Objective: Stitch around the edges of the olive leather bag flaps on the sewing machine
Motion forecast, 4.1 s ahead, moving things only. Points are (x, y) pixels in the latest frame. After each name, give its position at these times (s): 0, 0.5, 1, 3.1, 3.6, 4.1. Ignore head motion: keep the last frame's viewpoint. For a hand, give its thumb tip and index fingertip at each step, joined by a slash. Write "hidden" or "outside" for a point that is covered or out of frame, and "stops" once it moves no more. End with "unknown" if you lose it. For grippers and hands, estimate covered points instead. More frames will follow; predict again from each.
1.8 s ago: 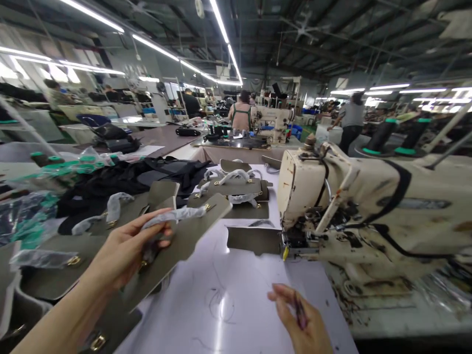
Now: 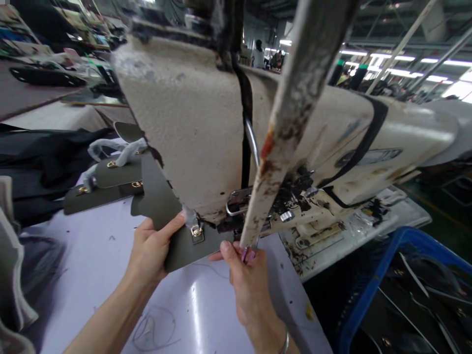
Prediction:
olive leather flap with wrapped handle: (189, 239) (188, 237) (188, 237) (142, 276) (155, 297) (155, 297)
olive leather flap with wrapped handle: (155, 197) (155, 197) (155, 197) (155, 197) (172, 233) (152, 228)
pink thread snips: (248, 255) (247, 256) (242, 256) (253, 248) (256, 258) (201, 251)
right hand: (223, 240)/(211, 259) (225, 238)/(209, 258) (220, 240)/(220, 268) (231, 242)/(244, 264) (235, 250)/(239, 269) (208, 235)/(186, 237)

